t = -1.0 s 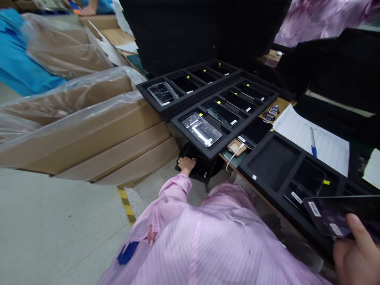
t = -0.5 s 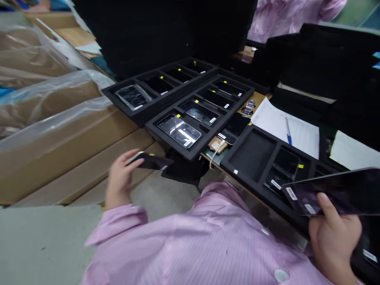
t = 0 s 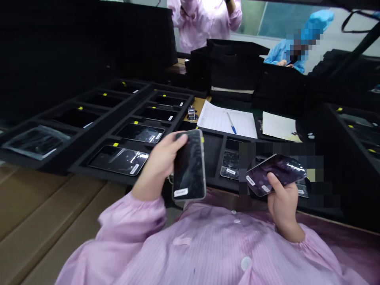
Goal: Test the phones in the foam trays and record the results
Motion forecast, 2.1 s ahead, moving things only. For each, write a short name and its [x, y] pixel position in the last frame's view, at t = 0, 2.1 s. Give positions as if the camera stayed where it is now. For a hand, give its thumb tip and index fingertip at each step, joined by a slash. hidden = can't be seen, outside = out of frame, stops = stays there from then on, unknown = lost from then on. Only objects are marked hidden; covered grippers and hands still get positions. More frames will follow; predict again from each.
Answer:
black phone with one white label: [189, 165] [7, 128]
black foam tray: [249, 162] [124, 104]
left hand: [185, 136]/[183, 138] outside

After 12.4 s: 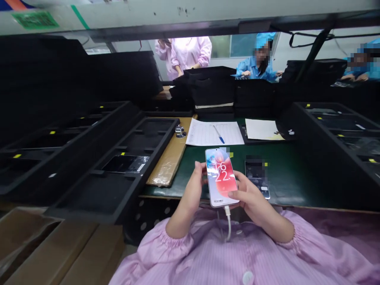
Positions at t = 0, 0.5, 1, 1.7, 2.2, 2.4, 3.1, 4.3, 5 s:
silver-edged phone with yellow tag: [221, 176] [219, 181] [216, 178] [217, 178] [214, 180] stops
white charging cable: [229, 222] [234, 226] [230, 222] [226, 211] [229, 223] [227, 224] [224, 229] [225, 224] [226, 223]
left hand: [200, 160]/[215, 166] [199, 162]/[229, 164] [196, 162]/[228, 162] [197, 167]/[226, 164] [191, 164]/[227, 162] [192, 162]/[225, 160] [198, 162]/[230, 166] [192, 163]/[226, 162] [194, 164]/[226, 163]
right hand: [225, 192]/[224, 175] [243, 183]/[230, 186] [237, 235]/[226, 195] [233, 217]/[229, 181] [234, 222]/[225, 184] [237, 230]/[234, 185] [247, 219]/[238, 178] [238, 229]/[232, 194] [240, 228]/[233, 198]

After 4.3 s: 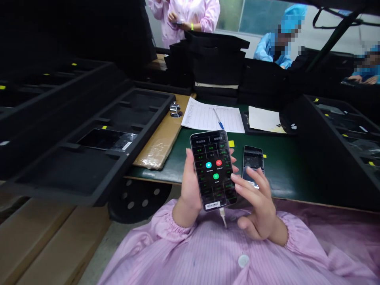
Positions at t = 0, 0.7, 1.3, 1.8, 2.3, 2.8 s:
silver-edged phone with yellow tag: [214, 169] [215, 170] [184, 162] [101, 179] [30, 178] [49, 181]
white charging cable: [223, 217] [224, 216] [214, 197] [226, 191] [230, 192] [222, 193]
left hand: [190, 147]/[230, 150] [191, 148]/[230, 152] [144, 153]/[178, 138] [43, 179]/[97, 150] outside/[5, 154] [137, 122]/[131, 105]
right hand: [239, 225]/[236, 187] [241, 224]/[235, 191] [216, 202]/[218, 218] [226, 195]/[222, 207] [231, 198]/[227, 207] [223, 199]/[218, 209]

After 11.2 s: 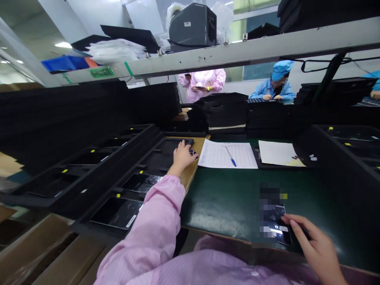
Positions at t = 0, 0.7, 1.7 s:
right hand: [291, 224]/[284, 220] [292, 222]/[285, 219] [283, 221]/[283, 211]

